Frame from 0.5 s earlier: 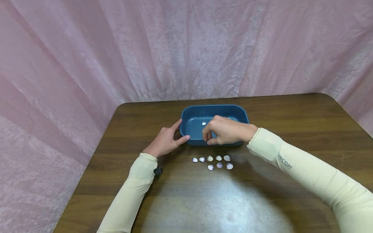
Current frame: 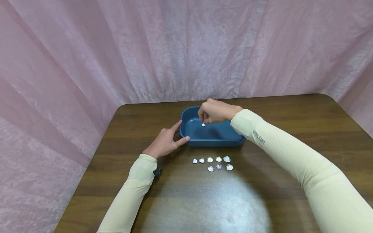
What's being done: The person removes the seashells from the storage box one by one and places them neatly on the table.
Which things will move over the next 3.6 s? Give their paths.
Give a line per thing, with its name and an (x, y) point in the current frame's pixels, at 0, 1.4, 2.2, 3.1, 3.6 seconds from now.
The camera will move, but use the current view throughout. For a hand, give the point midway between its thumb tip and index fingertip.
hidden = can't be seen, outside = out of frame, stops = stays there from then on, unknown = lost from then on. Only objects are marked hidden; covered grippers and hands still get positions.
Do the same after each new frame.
small white seashell: (203, 125) (203, 125) (203, 126) (207, 146) (204, 159)
right hand: (201, 124) (201, 125) (201, 126) (204, 145) (202, 158)

